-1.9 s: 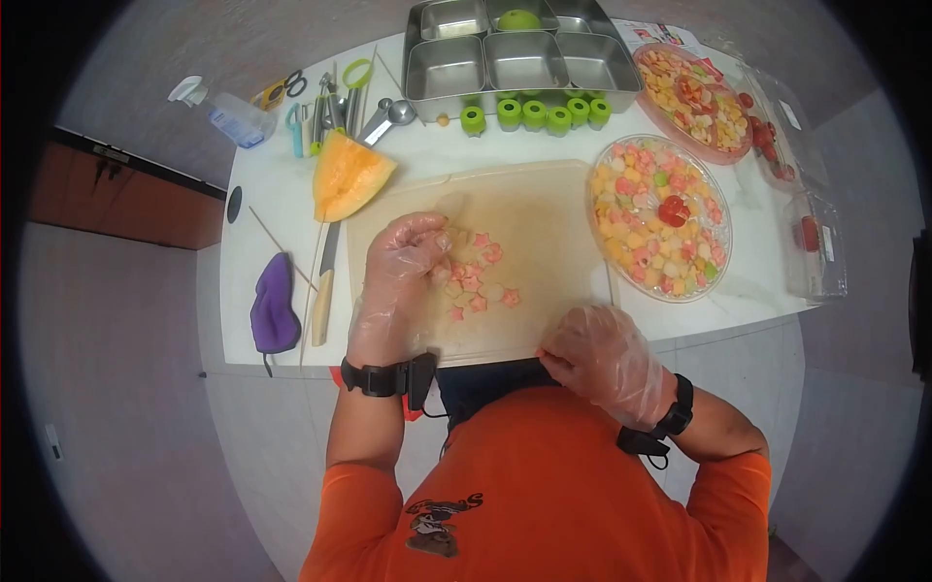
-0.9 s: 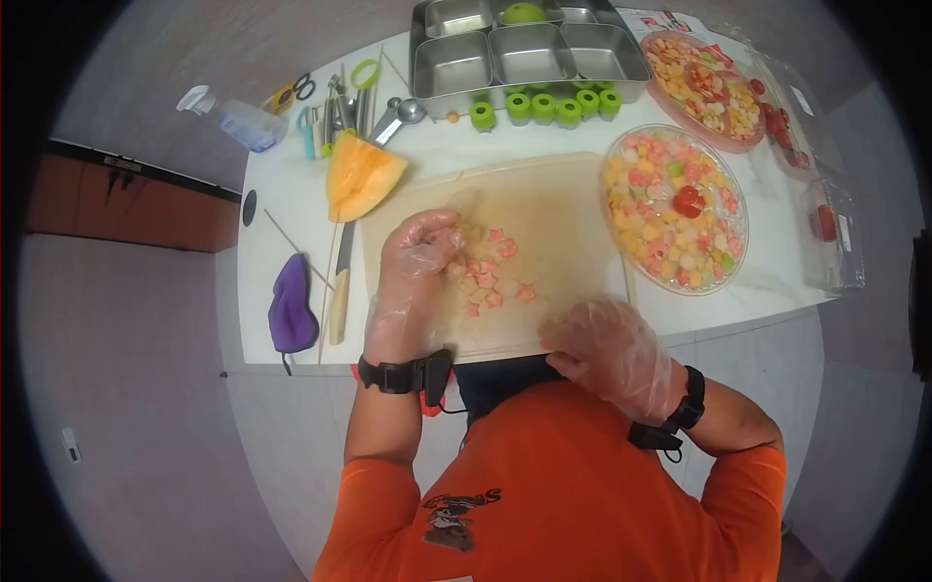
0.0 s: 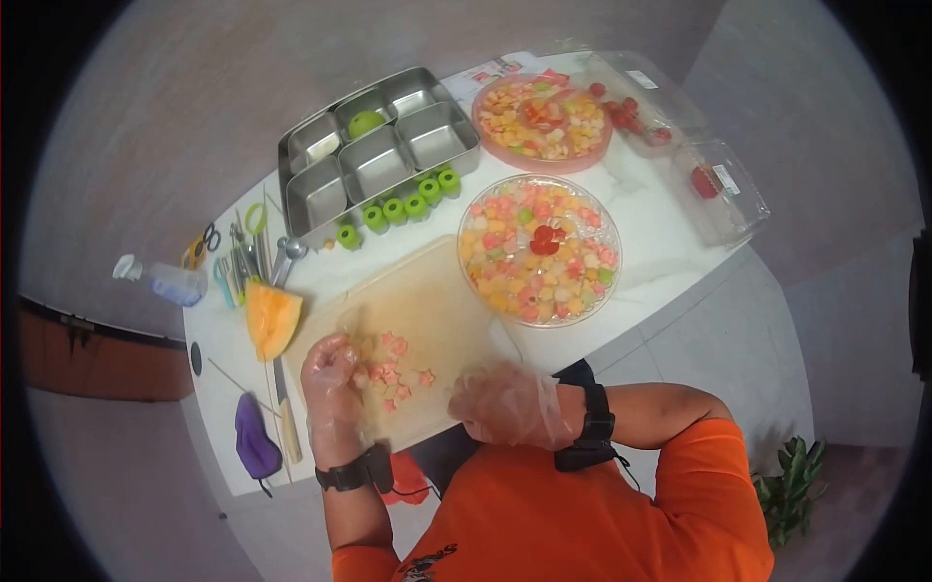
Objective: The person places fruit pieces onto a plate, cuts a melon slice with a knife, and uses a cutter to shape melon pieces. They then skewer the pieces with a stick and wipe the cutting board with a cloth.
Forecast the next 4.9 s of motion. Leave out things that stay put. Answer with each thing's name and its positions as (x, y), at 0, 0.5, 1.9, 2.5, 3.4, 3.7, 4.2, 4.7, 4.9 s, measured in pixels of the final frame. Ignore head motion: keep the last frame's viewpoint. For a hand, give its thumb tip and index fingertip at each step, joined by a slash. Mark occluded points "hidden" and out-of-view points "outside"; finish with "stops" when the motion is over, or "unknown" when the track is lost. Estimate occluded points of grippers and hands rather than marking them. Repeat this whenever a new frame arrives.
left hand: (352, 348)/(345, 335) (355, 350)/(347, 336) (482, 412)/(507, 391) (484, 407)/(502, 379) (507, 434)/(516, 414) (504, 431)/(516, 419) (516, 422)/(529, 418) (520, 427)/(527, 423) (524, 423)/(528, 420)
right hand: (473, 409)/(478, 409) (579, 310)/(579, 306) (629, 235)/(631, 231) (629, 232)/(631, 226) (631, 229)/(632, 223) (628, 225)/(627, 219) (618, 225)/(618, 218) stops

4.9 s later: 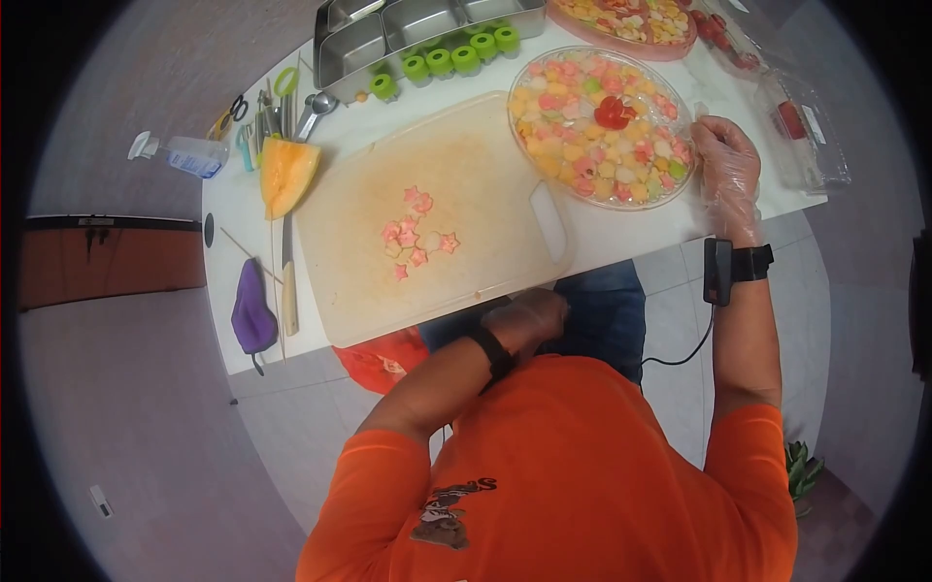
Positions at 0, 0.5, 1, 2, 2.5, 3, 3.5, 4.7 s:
left hand: (553, 328)/(558, 326) (554, 323)/(559, 320) (559, 323)/(562, 323) (532, 71)/(544, 57) (529, 67)/(543, 59) (438, 85)/(445, 60) (419, 204)/(424, 175) (410, 197)/(424, 162)

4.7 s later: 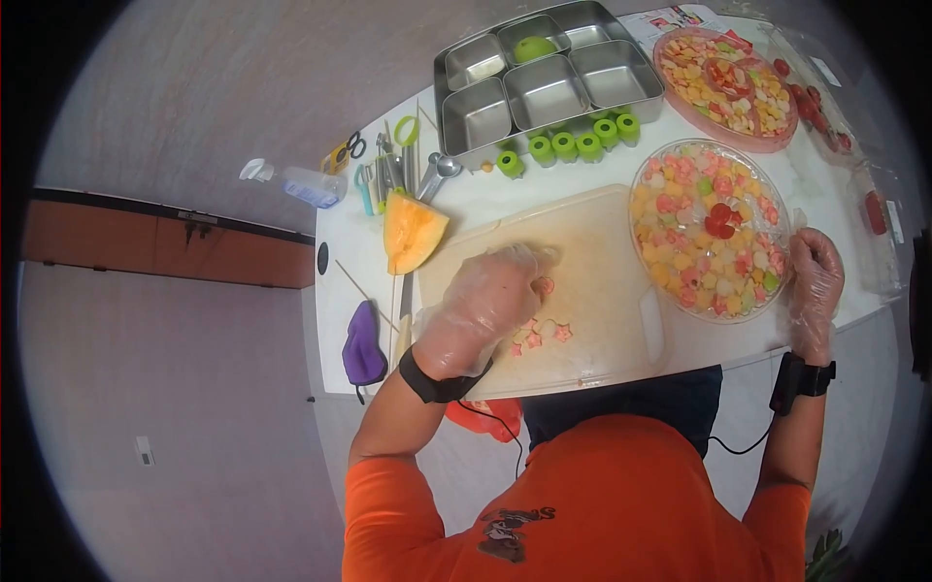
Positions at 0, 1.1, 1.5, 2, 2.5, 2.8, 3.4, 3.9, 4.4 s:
left hand: (533, 287)/(548, 254) (702, 195)/(710, 178) (694, 188)/(702, 174) (541, 253)/(558, 230) (532, 297)/(543, 287) (529, 285)/(535, 265) (539, 285)/(548, 245) (529, 252)/(542, 220) (518, 258)/(527, 221)

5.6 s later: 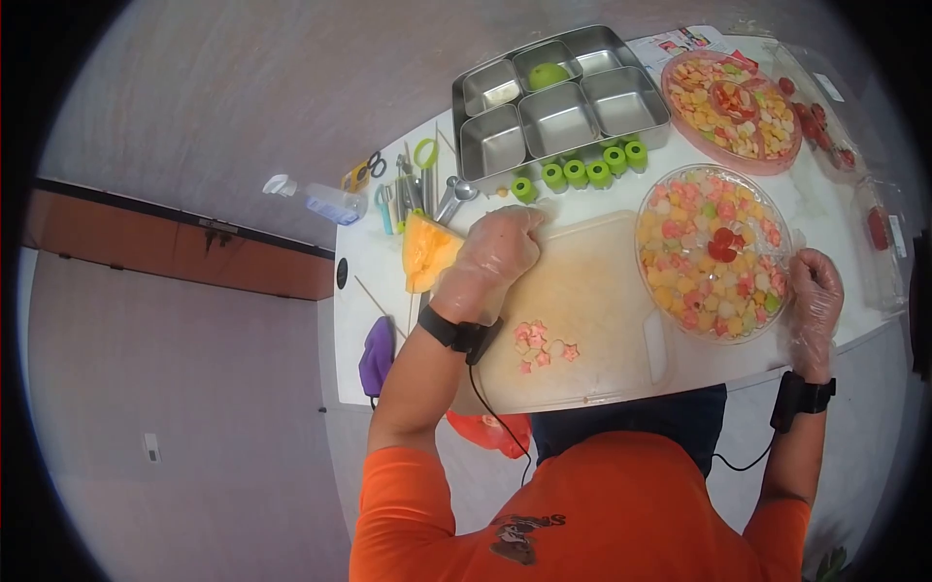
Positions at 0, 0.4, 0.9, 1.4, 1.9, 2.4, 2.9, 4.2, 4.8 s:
pale melon flower piece: (555, 348) (555, 348) (555, 348) (555, 348) (555, 348) (555, 348) hidden (604, 307) hidden
left hand: (529, 235)/(541, 217) (629, 229)/(651, 210) (707, 227)/(713, 209) (708, 235)/(712, 207) (701, 233)/(701, 204) (515, 323)/(526, 286) (550, 347)/(551, 339) (596, 309)/(607, 296) (748, 238)/(763, 224)

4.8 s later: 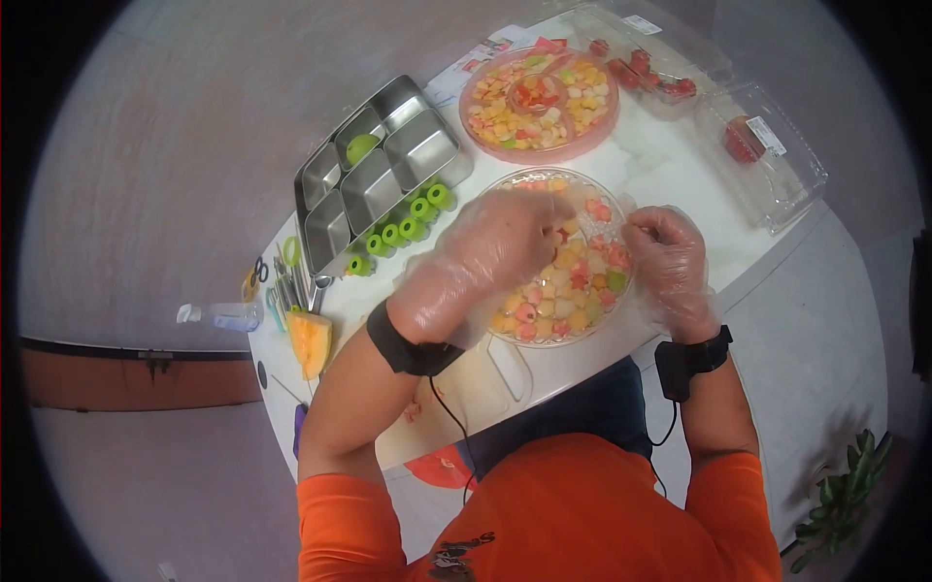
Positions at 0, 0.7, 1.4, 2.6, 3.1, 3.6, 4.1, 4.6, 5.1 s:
left hand: (543, 237)/(563, 213) (541, 210)/(543, 207) (401, 353)/(408, 325) (446, 412)/(443, 413) (441, 354)/(450, 331) (507, 235)/(519, 206) (499, 241)/(519, 215) (453, 267)/(463, 230) (354, 394)/(346, 378)
right hand: (628, 230)/(631, 227) (627, 230)/(630, 226) (634, 226)/(633, 220) (626, 228)/(628, 224) (625, 230)/(627, 227) (626, 230)/(629, 228) (626, 229)/(629, 227) (632, 229)/(634, 224) (664, 208)/(663, 201)

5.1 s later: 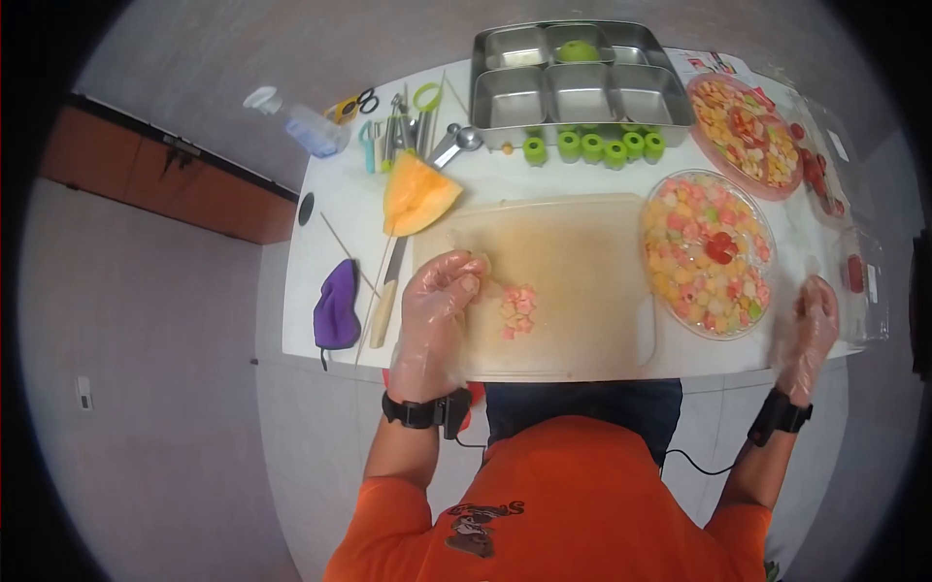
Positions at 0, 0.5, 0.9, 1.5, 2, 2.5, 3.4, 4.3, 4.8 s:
pink cut fruit piece: (526, 294) (526, 294) (522, 298) (527, 307) (531, 315) hidden hidden hidden (581, 372)
right hand: (806, 282)/(805, 276) (533, 312)/(522, 271) (525, 310)/(508, 277) (524, 317)/(498, 286) (541, 320)/(521, 289) (547, 346)/(539, 329) (573, 383)/(561, 359) (584, 368)/(583, 362) (592, 332)/(590, 326)

